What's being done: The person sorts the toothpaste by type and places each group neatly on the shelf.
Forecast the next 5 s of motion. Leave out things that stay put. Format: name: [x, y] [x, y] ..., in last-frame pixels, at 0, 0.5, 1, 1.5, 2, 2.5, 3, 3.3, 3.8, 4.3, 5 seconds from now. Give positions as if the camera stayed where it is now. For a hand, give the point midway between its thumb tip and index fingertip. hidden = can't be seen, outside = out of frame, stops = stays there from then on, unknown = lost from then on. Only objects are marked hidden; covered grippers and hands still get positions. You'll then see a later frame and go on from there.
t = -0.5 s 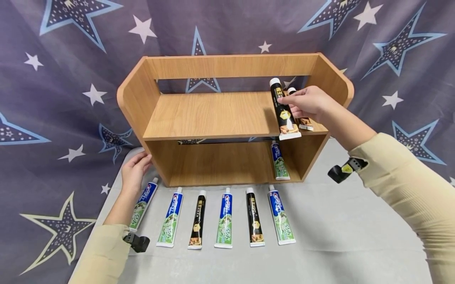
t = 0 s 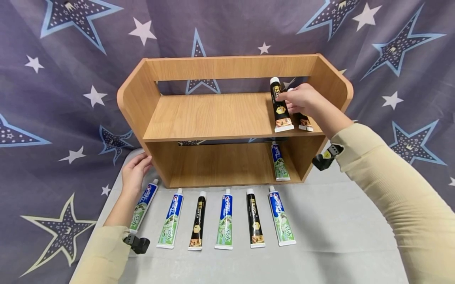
right hand: [274, 100] [273, 104] [274, 107] [272, 106] [274, 105] [282, 127] [288, 154] [290, 166] [285, 186] [278, 203] [276, 213]

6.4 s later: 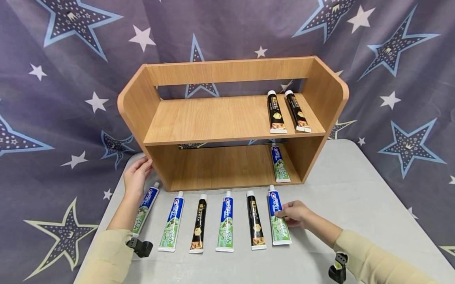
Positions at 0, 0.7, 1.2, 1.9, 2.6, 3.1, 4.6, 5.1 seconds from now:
blue and green toothpaste tube: [278, 216] [276, 207] [274, 199] [271, 181] [265, 165] [262, 164] stops
right hand: [274, 212] [271, 204] [268, 197] [266, 180] [265, 162] [258, 162] stops

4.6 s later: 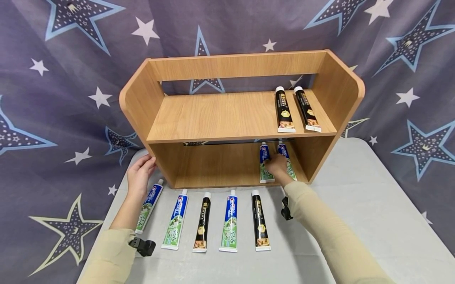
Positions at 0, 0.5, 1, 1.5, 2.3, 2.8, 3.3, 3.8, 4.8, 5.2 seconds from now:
right hand: [263, 163] [263, 163] [265, 165] [263, 167] [266, 191] [258, 204] [254, 211] stops

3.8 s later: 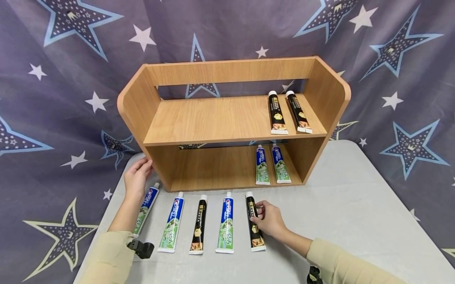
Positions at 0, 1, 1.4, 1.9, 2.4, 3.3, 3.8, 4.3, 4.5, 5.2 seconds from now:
black toothpaste tube: [254, 222] [253, 221] [254, 219] [253, 218] [255, 214] [258, 201] [261, 192] [261, 185] [260, 182] [262, 169]
right hand: [249, 212] [247, 211] [249, 209] [248, 209] [249, 206] [253, 192] [256, 182] [256, 176] [255, 173] [257, 158]

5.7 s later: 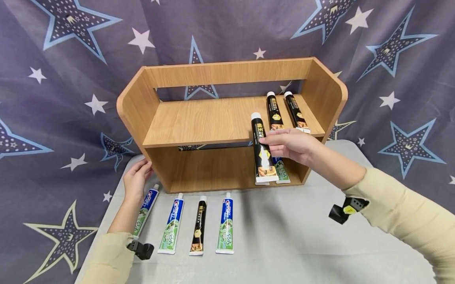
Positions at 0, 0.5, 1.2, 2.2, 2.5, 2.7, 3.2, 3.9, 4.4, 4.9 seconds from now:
black toothpaste tube: [262, 149] [259, 126] [255, 110] [252, 116] stops
left hand: [147, 159] [147, 159] [147, 159] [148, 159] [147, 159] [147, 159] [147, 159] [148, 164] [154, 181] [169, 192]
right hand: [258, 138] [256, 118] [253, 102] [247, 107] [250, 105] [251, 105] [259, 112] [277, 138] [291, 153] [301, 162]

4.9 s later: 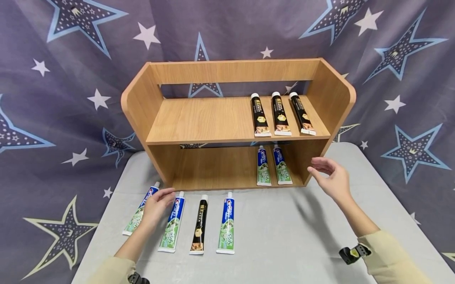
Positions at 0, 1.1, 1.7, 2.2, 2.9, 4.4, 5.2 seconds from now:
left hand: [170, 190] [204, 201] [220, 208] [223, 214] [222, 214] [222, 216] [222, 218]
right hand: [305, 164] [314, 165] [315, 163] stops

